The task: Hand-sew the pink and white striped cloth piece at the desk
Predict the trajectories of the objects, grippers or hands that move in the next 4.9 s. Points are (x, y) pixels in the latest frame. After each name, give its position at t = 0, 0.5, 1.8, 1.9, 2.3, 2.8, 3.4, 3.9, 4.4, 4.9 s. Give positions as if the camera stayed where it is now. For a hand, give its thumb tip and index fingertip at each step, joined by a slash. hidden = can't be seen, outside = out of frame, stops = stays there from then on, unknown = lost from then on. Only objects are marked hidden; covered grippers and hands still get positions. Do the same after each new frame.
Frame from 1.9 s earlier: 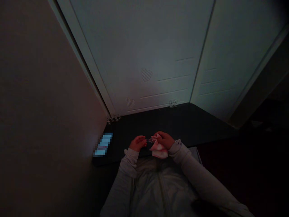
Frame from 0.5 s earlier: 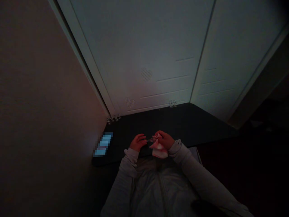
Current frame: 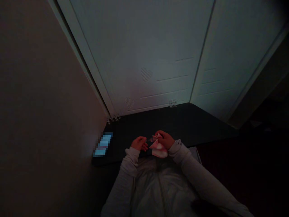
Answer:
right hand: (157, 139)/(155, 137) (157, 140)/(155, 137) (157, 139)/(155, 137) (156, 139)/(155, 137) (157, 138)/(155, 137) (157, 138)/(155, 137) (157, 139)/(155, 137) (157, 133)/(153, 132) (154, 143)/(151, 134) (155, 135)/(152, 131)

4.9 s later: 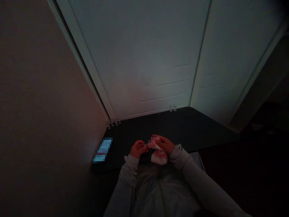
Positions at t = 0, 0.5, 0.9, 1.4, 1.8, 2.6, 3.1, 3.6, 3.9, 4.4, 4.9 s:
pink and white striped cloth: (158, 152) (151, 143) (152, 145) (149, 149) (148, 149) (154, 147) (154, 149) (155, 147) (155, 147) (154, 144) (165, 135)
small clear stemmed glass: (148, 145) (146, 143) (145, 141) (143, 139) (141, 140) (144, 139) stops
right hand: (156, 140)/(152, 136) (150, 135)/(149, 132) (151, 137)/(150, 137) (147, 144)/(145, 142) (148, 142)/(148, 145) (152, 138)/(150, 137) (154, 140)/(153, 139) (170, 131)/(165, 133) (159, 139)/(159, 143) (158, 138)/(156, 138) (177, 130)/(169, 127)

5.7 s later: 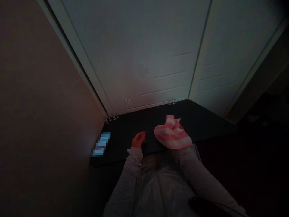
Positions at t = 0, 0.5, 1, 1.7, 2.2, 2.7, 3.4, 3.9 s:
pink and white striped cloth: (172, 134) (165, 132) (156, 137) (151, 141) (154, 140) (150, 140) (150, 142) (152, 140)
right hand: (169, 127)/(165, 124) (161, 131)/(160, 122) (153, 136)/(150, 133) (151, 137)/(149, 133) (156, 135)/(153, 130) (152, 140)/(150, 131) (151, 142)/(149, 135) (153, 139)/(152, 131)

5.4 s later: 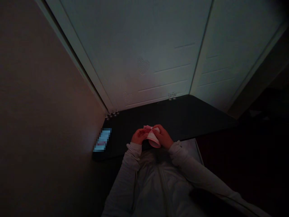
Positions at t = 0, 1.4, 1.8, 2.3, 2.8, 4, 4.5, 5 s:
pink and white striped cloth: (153, 136) (154, 138) (154, 138) (154, 138) (154, 140) (153, 136) (163, 126) (161, 127)
left hand: (148, 134)/(145, 131) (144, 132)/(145, 132) (144, 132)/(145, 132) (143, 132)/(144, 132) (143, 132)/(145, 132) (139, 131)/(141, 131) stops
right hand: (154, 130)/(153, 130) (156, 130)/(154, 128) (156, 132)/(153, 127) (156, 131)/(152, 128) (154, 137)/(150, 131) (154, 132)/(153, 131) (172, 113)/(172, 112) unknown

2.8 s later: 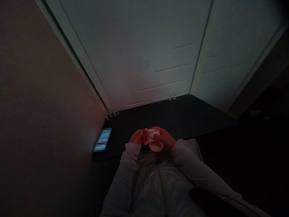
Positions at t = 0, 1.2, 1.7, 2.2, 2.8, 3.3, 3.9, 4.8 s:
pink and white striped cloth: (154, 139) (153, 136) (162, 125) (161, 126) (158, 127) (158, 127) (156, 128) (155, 128)
right hand: (153, 136)/(150, 131) (154, 132)/(153, 130) (172, 112)/(172, 112) unknown

